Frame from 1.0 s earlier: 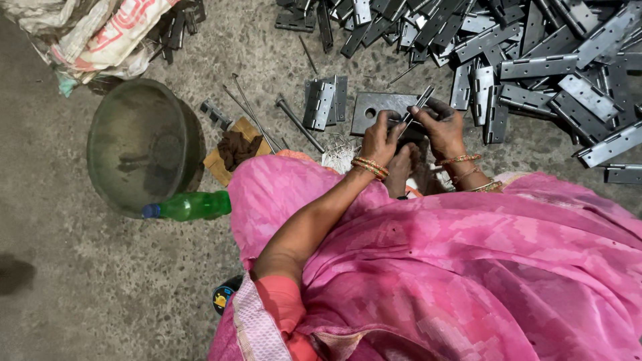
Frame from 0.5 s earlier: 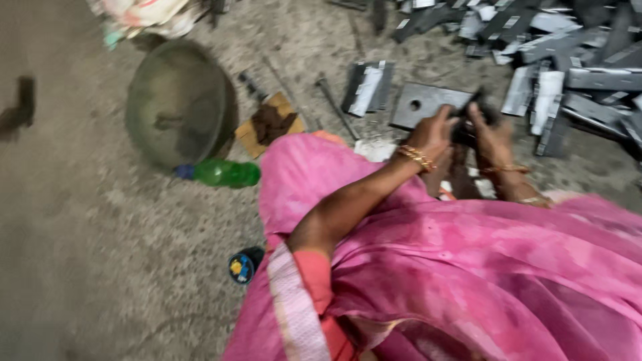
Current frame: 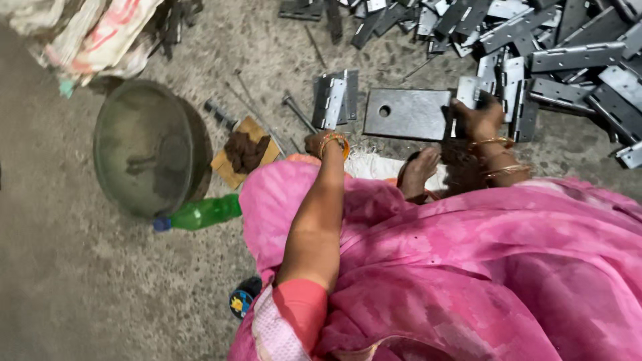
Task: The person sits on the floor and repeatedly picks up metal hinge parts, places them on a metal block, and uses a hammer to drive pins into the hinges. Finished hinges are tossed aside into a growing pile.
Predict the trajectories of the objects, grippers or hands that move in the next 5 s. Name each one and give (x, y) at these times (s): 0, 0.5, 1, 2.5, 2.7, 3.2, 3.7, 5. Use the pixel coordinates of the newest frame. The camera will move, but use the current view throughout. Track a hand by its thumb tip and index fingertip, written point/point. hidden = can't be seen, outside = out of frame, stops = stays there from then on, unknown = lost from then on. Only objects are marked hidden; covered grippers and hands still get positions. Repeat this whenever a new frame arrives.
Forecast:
steel butt hinge: (473, 103) (444, 101) (448, 103) (447, 91) (418, 109) (416, 112) (441, 110) (431, 115)
thin metal rod hammer: (301, 116) (296, 120) (302, 85) (382, 80) (374, 37) (403, 111) (373, 64) (384, 76)
left hand: (325, 129)/(313, 134) (316, 131)/(314, 136) (314, 100)/(319, 102) (378, 98)/(372, 102) (366, 88)/(364, 84) (389, 137)/(381, 136) (372, 108)/(366, 102) (373, 105)/(370, 107)
right hand: (450, 97)/(476, 88) (438, 112)/(456, 96) (439, 112)/(457, 99) (436, 116)/(454, 92) (429, 123)/(433, 106) (429, 124)/(436, 117) (445, 120)/(460, 111) (438, 115)/(440, 99)

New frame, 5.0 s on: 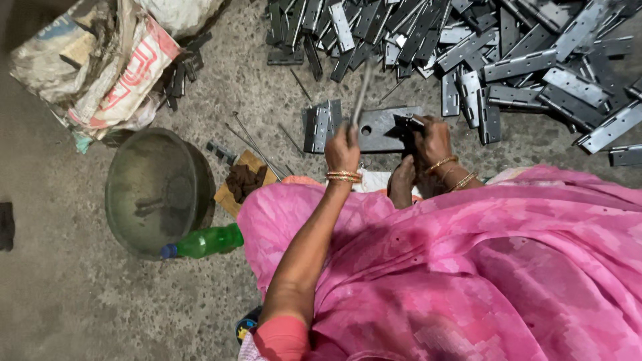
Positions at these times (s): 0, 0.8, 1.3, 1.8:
steel butt hinge: (408, 129) (413, 123) (428, 112) (425, 135)
thin metal rod hammer: (360, 98) (368, 107) (292, 155) (289, 155)
left hand: (354, 124)/(353, 127) (366, 125)/(364, 129) (316, 134)/(327, 141) (418, 120)/(412, 119)
right hand: (415, 129)/(414, 115) (414, 122)/(419, 117) (435, 105)/(434, 106) (429, 130)/(430, 128)

